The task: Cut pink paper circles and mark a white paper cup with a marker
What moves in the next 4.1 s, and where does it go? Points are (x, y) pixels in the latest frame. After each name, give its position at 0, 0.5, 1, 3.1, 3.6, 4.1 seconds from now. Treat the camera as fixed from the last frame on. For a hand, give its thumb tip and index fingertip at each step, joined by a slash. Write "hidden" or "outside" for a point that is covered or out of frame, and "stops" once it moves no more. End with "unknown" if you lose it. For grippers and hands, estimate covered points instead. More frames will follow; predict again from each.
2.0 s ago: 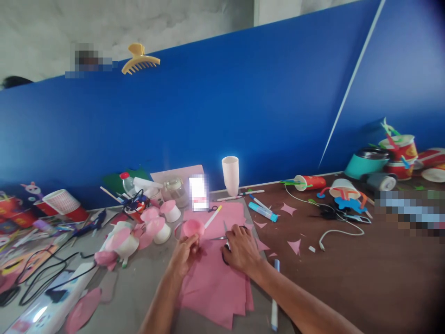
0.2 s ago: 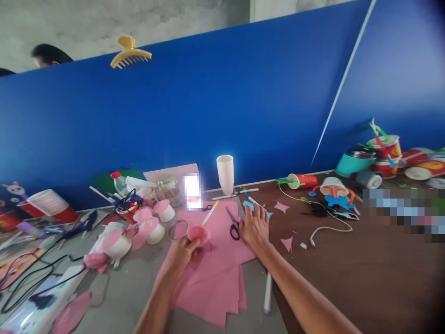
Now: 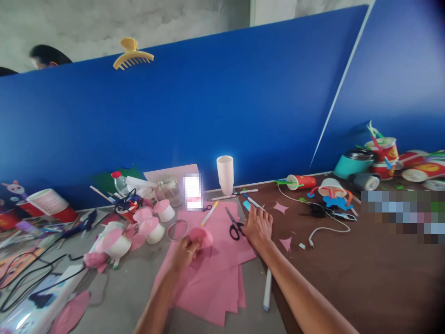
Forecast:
blue glue stick: (256, 211) (235, 214) (214, 234) (243, 213) (219, 239) (228, 227)
blue glue stick cap: (247, 204) (225, 203) (202, 244) (177, 225) (180, 234) (183, 244)
left hand: (206, 239)/(197, 249) (200, 232)/(193, 233) (212, 247)/(209, 236) (174, 223)/(180, 227) unknown
right hand: (249, 220)/(250, 206) (235, 215)/(230, 209) (214, 228)/(216, 229) (236, 208)/(235, 210) (209, 243)/(208, 232) (225, 216)/(220, 227)

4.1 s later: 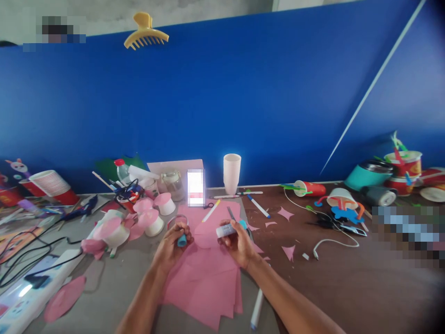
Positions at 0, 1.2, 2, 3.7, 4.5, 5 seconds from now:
blue glue stick: (230, 229) (207, 235) (206, 234) (220, 225) (213, 231) (214, 230)
left hand: (188, 230)/(183, 229) (201, 236)/(197, 233) (200, 235)/(196, 236) (195, 240)/(197, 232) (200, 252)/(203, 247) (201, 253)/(202, 248)
right hand: (228, 217)/(221, 227) (214, 225)/(217, 246) (216, 230)/(208, 237) (214, 231)/(212, 218) (209, 240)/(206, 225) (210, 237)/(207, 223)

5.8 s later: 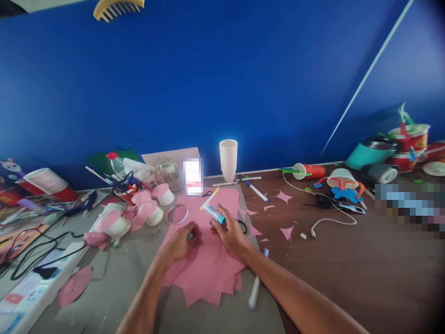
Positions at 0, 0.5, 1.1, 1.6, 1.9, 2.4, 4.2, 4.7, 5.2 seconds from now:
blue glue stick: (216, 214) (216, 214) (223, 207) (221, 220) (219, 222) (218, 222) (220, 217) (220, 221) (221, 227)
blue glue stick cap: (191, 237) (188, 231) (186, 225) (194, 230) hidden hidden hidden hidden hidden
left hand: (198, 238)/(198, 236) (200, 240)/(199, 240) (191, 223)/(192, 211) (199, 229)/(203, 226) (196, 234)/(205, 232) (199, 235)/(205, 231) (204, 239)/(209, 225) stops
right hand: (212, 220)/(208, 210) (214, 219)/(208, 208) (218, 213)/(216, 203) (218, 220)/(220, 221) (215, 224)/(215, 221) (214, 224)/(215, 225) (216, 219)/(217, 220) (217, 218)/(218, 220) (216, 223)/(220, 226)

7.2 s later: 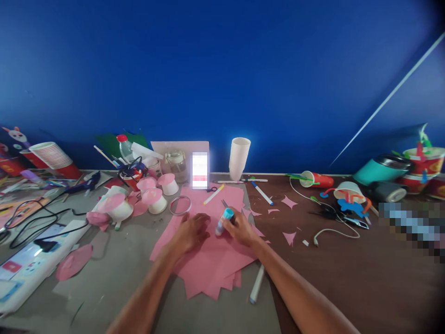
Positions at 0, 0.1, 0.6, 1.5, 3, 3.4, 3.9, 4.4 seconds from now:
blue glue stick: (225, 221) (229, 210) (228, 216) (223, 214) (227, 219) (225, 214) stops
right hand: (218, 214)/(223, 221) (225, 207)/(226, 211) (223, 212)/(227, 216) (218, 213)/(221, 213) (220, 216)/(227, 220) (220, 215)/(224, 216) stops

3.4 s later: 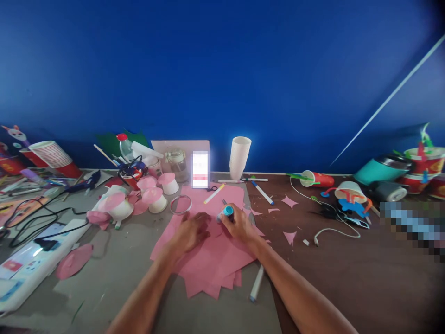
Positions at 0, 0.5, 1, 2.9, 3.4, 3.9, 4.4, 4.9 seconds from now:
blue glue stick: (225, 213) (225, 216) (225, 215) (234, 202) (225, 207) (224, 206) (209, 212) (207, 212)
blue glue stick cap: hidden hidden hidden hidden (194, 207) (193, 215) (197, 232) (197, 229)
right hand: (220, 215)/(224, 216) (219, 218)/(224, 219) (220, 215)/(223, 217) (235, 198)/(231, 197) (233, 206)/(224, 204) (230, 213)/(223, 201) (220, 215)/(211, 209) (212, 215)/(213, 215)

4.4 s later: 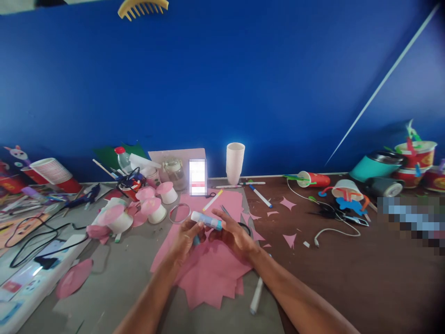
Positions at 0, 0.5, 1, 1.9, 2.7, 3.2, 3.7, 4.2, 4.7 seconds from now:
blue glue stick cap: (196, 240) (196, 238) (194, 236) (194, 237) (184, 221) (187, 220) (190, 219) (190, 220) (192, 222)
left hand: (207, 221)/(203, 225) (205, 220)/(200, 226) (200, 219)/(196, 227) (201, 221)/(198, 226) (182, 217)/(179, 203) (184, 212)/(181, 203) (187, 212)/(187, 209) (190, 214)/(191, 213) (189, 212)/(194, 213)
right hand: (217, 222)/(209, 216) (210, 223)/(212, 222) (214, 219)/(212, 232) (212, 221)/(209, 230) (208, 226)/(214, 223) (206, 230)/(212, 228) (211, 232)/(213, 230) stops

